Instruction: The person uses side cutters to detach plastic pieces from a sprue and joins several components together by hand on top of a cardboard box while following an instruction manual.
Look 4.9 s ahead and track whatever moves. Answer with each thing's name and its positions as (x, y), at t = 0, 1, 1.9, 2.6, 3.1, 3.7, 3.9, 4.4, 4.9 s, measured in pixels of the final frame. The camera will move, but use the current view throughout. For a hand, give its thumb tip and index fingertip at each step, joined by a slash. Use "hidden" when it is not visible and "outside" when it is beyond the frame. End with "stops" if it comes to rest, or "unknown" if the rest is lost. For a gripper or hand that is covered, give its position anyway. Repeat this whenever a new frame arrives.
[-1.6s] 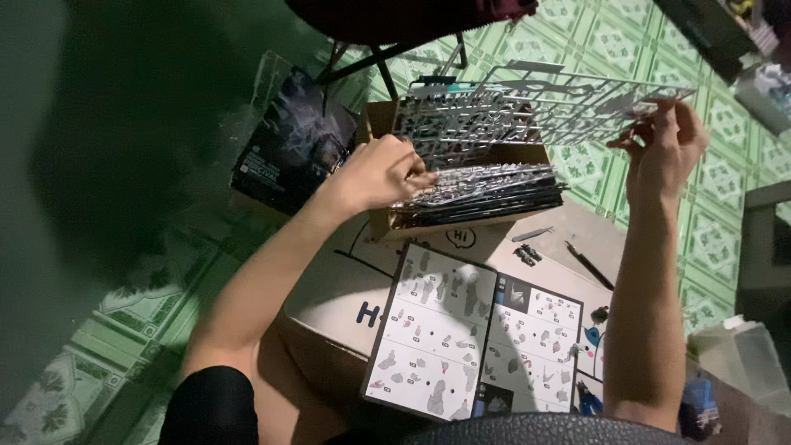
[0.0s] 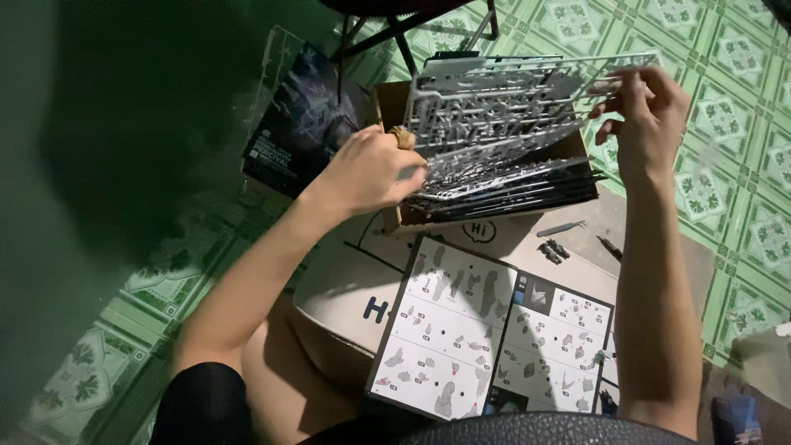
instruction manual: (501, 336) (501, 336) (490, 336) (496, 333) (516, 349) (500, 340) (509, 352) (518, 358) (514, 362)
small dark model subassembly: hidden (388, 155) hidden hidden (439, 437) (391, 442) (381, 443) (360, 392) (478, 322)
left hand: (423, 173)/(421, 165) (414, 155)/(409, 148) outside/(540, 401) (530, 441)/(532, 417) (467, 427)/(455, 439) (420, 438)/outside (410, 441)/outside (386, 400)/(397, 395) (489, 336)/(498, 312)
right hand: (627, 70)/(612, 83) (686, 281)/(704, 289) (608, 367)/(632, 357) (651, 429)/(652, 413) (491, 422)/(507, 395) (451, 411)/(491, 362) (453, 421)/(491, 369) stops

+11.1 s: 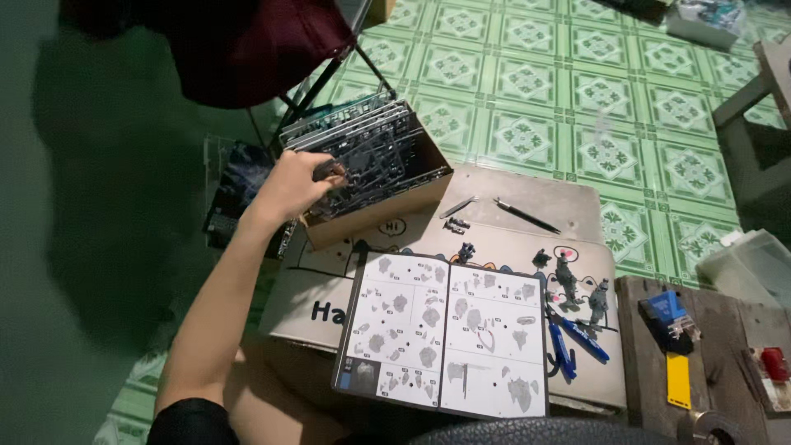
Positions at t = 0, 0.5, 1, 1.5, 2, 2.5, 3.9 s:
dark gray sprue with center ring: (365, 167) (370, 185) (350, 177) (435, 334) (475, 347) (465, 344) (469, 334)
blue-handled side cutters: (569, 339) (569, 339) (569, 339) (569, 339) (569, 339) (569, 339) (590, 380)
left hand: (338, 189)/(337, 188) (350, 198)/(354, 198) (324, 186)/(324, 176) (427, 290)/(429, 305) (413, 322)/(424, 323) (425, 355)/(429, 358) (425, 364)/(429, 347)

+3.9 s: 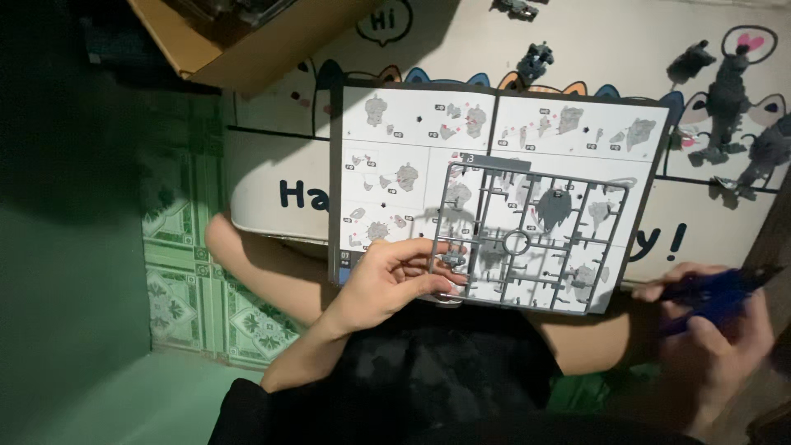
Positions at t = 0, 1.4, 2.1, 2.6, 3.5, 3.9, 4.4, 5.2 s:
dark gray sprue with center ring: (524, 241) (515, 239) (500, 253) (475, 248) (489, 249) (495, 252) (504, 258) (516, 256)
blue-handled side cutters: (714, 294) (648, 288) (626, 276) (593, 300) (553, 330) (555, 332) (556, 337) (626, 326)
tiny gray plastic piece: hidden hidden hidden hidden (523, 319) (524, 324) (531, 334) (537, 345)
left hand: (451, 289)/(458, 256) (443, 277)/(455, 245) (470, 334)/(491, 286) (513, 288)/(523, 284) (513, 309)/(517, 295) (515, 317)/(516, 301) (520, 324)/(519, 307) (527, 340)/(531, 321)
right hand: (680, 310)/(692, 277) (597, 300)/(583, 274) (582, 293)/(582, 270) (580, 310)/(569, 273) (531, 346)/(553, 290) (537, 345)/(556, 292) (531, 341)/(548, 297) (606, 363)/(597, 297)

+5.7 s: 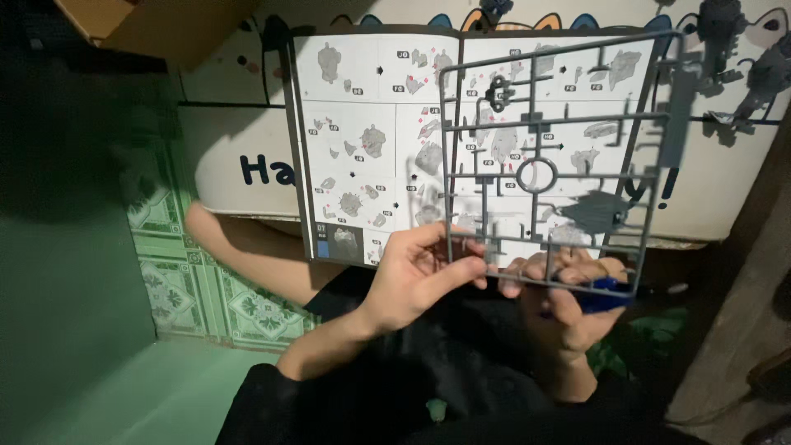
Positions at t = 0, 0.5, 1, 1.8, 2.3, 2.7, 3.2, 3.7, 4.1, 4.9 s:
dark gray sprue with center ring: (550, 173) (589, 223) (589, 241) (570, 211) (599, 200) (648, 180) (627, 158) stops
blue-handled side cutters: (606, 293) (525, 289) (516, 288) (594, 257) (651, 268) (707, 262) (660, 273) (550, 314) (545, 314) (551, 309)
tiny gray plastic piece: (489, 268) (494, 288) (492, 298) hidden hidden hidden (480, 279) (490, 299) stops
left hand: (482, 269)/(486, 248) (494, 290)/(491, 283) (488, 301)/(487, 297) (485, 275)/(486, 272) (503, 243)/(506, 232) (483, 237)/(490, 222) (490, 288)/(478, 273) (484, 308)/(485, 301) (483, 306)/(484, 305) (491, 309)/(483, 305)
right hand: (549, 292)/(574, 287) (597, 276)/(600, 258) (600, 274)/(587, 253) (615, 253)/(588, 243) (598, 259)/(599, 268) (667, 247)/(676, 251) (633, 259)/(656, 227) (532, 319)/(541, 264) (529, 317)/(537, 264) (531, 309)/(547, 264)

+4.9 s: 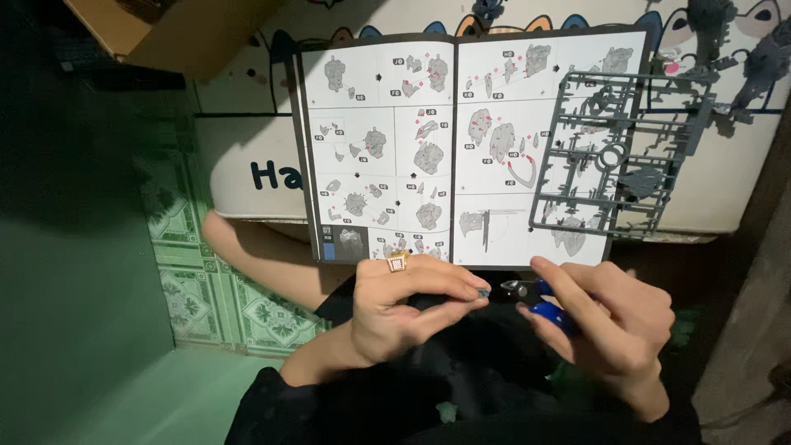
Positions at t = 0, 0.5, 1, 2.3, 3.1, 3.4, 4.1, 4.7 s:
right hand: (525, 304)/(539, 259) (518, 304)/(531, 257) (515, 306)/(530, 257) (514, 318)/(525, 263) (512, 320)/(518, 268) (517, 321)/(520, 273) (513, 314)/(523, 261) (517, 310)/(530, 260)

